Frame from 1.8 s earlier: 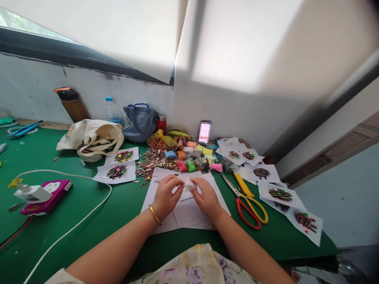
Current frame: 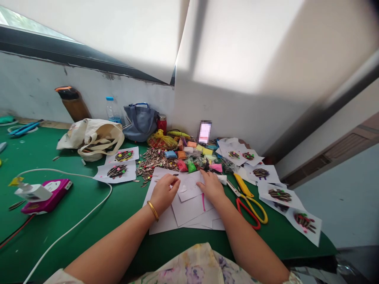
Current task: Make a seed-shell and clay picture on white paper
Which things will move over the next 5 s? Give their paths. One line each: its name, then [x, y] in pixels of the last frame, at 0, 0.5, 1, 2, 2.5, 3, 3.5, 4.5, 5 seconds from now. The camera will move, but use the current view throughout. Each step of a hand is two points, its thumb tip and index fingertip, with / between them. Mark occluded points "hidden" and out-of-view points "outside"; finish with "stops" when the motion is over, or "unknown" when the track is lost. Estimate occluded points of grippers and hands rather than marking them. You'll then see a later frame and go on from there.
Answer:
small white paper card with a sketch: [191, 186] [192, 185] [195, 174] [192, 175] [192, 176] [191, 177] [189, 177] [189, 177] [180, 169]
left hand: [179, 181]/[179, 184] [178, 180]/[179, 180] [178, 175]/[179, 182] [182, 180]/[182, 180] [182, 180]/[183, 179] [183, 181]/[184, 178] [181, 179]/[183, 176] [182, 181]/[183, 175] [174, 174]/[171, 170]
right hand: [198, 181]/[200, 171] [202, 179]/[201, 168] [207, 175]/[213, 164] [199, 180]/[196, 183] [199, 180]/[196, 183] [198, 181]/[195, 185] [196, 182]/[194, 186] [197, 183]/[194, 186] [203, 187]/[206, 187]

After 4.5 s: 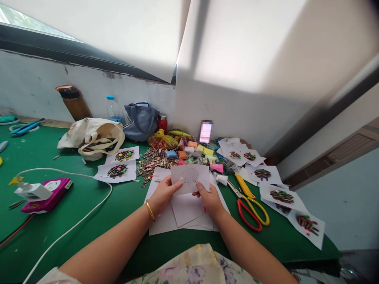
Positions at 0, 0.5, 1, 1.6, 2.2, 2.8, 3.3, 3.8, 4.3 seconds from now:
small white paper card with a sketch: [190, 179] [181, 171] [189, 184] [183, 196] stops
pink plastic clay tool: [205, 209] [204, 200] [213, 175] [193, 178] [189, 179] [186, 182] stops
left hand: [183, 182]/[184, 176] [174, 174]/[171, 170] [181, 180]/[179, 176] [181, 180]/[181, 177] [185, 184]/[184, 182] [185, 184]/[184, 181] stops
right hand: [197, 183]/[194, 187] [203, 188]/[206, 187] [215, 175]/[213, 175] [194, 180]/[192, 181] [194, 183]/[188, 178] [192, 184]/[184, 181] [191, 185]/[183, 182] [190, 186]/[182, 181] [190, 183]/[184, 180]

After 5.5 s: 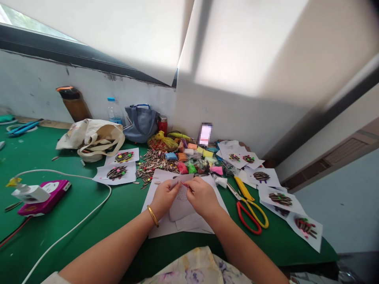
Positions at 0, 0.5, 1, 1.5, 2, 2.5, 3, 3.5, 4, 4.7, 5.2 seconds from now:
small white paper card with a sketch: [181, 200] [181, 201] [182, 202] [183, 202] [188, 200] [190, 203] [186, 201] [188, 201] [190, 198] [187, 193] [198, 197]
pink plastic clay tool: [184, 184] [184, 185] [183, 184] [183, 183] [200, 182] [200, 183] [196, 184] [200, 184] stops
left hand: [181, 184]/[181, 188] [181, 184]/[182, 188] [182, 184]/[181, 187] [184, 184]/[182, 186] [183, 183]/[181, 181] [185, 186]/[183, 184] [186, 188]/[185, 184] [183, 184]/[183, 184] [184, 186]/[183, 183] [178, 179]/[175, 179] [189, 211]/[190, 209]
right hand: [190, 188]/[183, 185] [190, 189]/[183, 186] [190, 187]/[183, 184] [190, 185]/[183, 182] [193, 186]/[192, 182] [194, 184]/[195, 190] [192, 186]/[194, 193] [194, 185]/[194, 189] [196, 182]/[195, 185] [196, 185]/[193, 185] [202, 181]/[197, 178]

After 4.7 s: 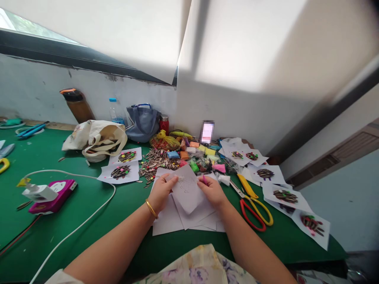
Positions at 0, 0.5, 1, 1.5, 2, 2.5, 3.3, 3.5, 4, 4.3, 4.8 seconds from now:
small white paper card with a sketch: [188, 189] [199, 194] [195, 195] [191, 197] stops
pink plastic clay tool: [205, 181] [204, 179] [196, 185] [198, 187] stops
small bag of dark clay: hidden hidden [209, 166] [210, 163] [191, 185] [189, 185] [192, 188] stops
left hand: [180, 177]/[178, 177] [192, 209]/[193, 207] [191, 222]/[189, 222] [191, 222]/[187, 222] [187, 181]/[186, 182] [186, 184]/[184, 182] [186, 190]/[188, 188] [187, 192]/[188, 188] [187, 191]/[187, 189] [187, 192]/[186, 191] [185, 189]/[186, 188]
right hand: [198, 182]/[196, 182] [205, 179]/[199, 175] [197, 184]/[196, 175] [208, 162]/[210, 162] [193, 187]/[189, 181] [191, 187]/[189, 184] [192, 190]/[189, 189] [191, 191]/[189, 189] stops

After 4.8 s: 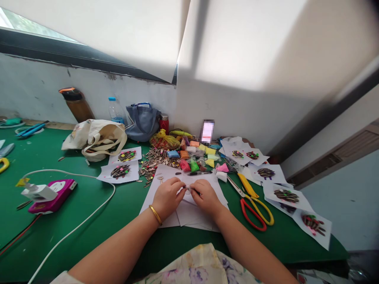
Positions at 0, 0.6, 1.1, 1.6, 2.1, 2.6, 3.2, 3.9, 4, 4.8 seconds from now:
pink plastic clay tool: [198, 187] [198, 187] [198, 187] [198, 187] [198, 187] [198, 187] [201, 180] hidden hidden [196, 178]
small bag of dark clay: [191, 189] [192, 189] [195, 186] [197, 186] [211, 175] stops
small piece of dark clay: hidden hidden [183, 183] [183, 184] [183, 183] [182, 180] [184, 183] [187, 187] stops
left hand: [185, 188]/[186, 188] [185, 188]/[187, 188] [184, 184]/[184, 182] [185, 185]/[181, 183] [186, 184]/[183, 181] [183, 181]/[182, 182] [184, 192]/[184, 195] [189, 188]/[187, 194] [190, 188]/[187, 195] [190, 187]/[190, 193]
right hand: [191, 190]/[189, 192] [191, 190]/[189, 191] [193, 188]/[191, 188] [195, 186]/[193, 184] [211, 175]/[208, 173] [211, 178]/[208, 173] [205, 183]/[206, 184] [187, 193]/[185, 189] [187, 192]/[185, 189] [190, 190]/[187, 190]

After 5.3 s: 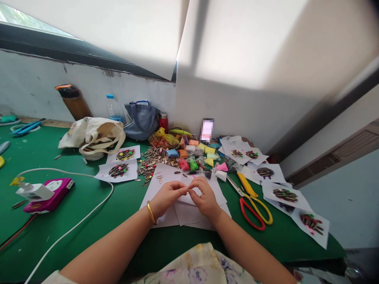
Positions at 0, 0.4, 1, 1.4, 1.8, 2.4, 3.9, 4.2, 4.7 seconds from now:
right hand: [190, 189]/[189, 190] [195, 186]/[194, 187] [194, 185]/[189, 185] [189, 189]/[187, 187] [189, 188]/[187, 188] [193, 185]/[190, 186] [190, 191]/[184, 182] [191, 191]/[184, 183] [192, 191]/[185, 185]

